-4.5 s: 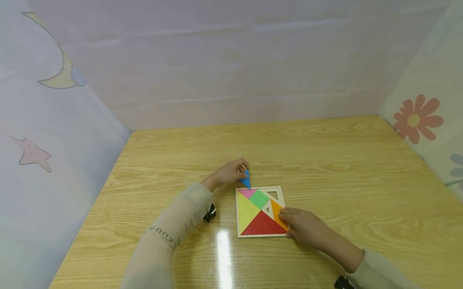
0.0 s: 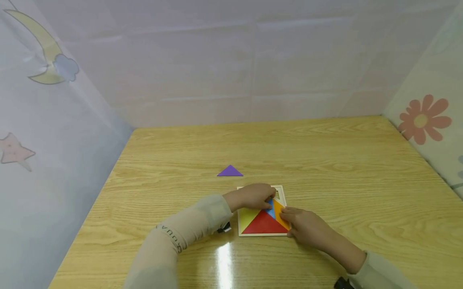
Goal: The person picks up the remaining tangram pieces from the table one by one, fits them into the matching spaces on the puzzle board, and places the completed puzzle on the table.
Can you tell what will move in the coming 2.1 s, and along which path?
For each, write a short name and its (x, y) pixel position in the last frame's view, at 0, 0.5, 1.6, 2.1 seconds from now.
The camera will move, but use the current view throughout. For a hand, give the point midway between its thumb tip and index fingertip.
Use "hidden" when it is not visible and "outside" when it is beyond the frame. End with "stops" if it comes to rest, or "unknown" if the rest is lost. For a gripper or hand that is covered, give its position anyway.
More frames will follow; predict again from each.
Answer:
left hand: (276, 206) (277, 206) (267, 195) (262, 191)

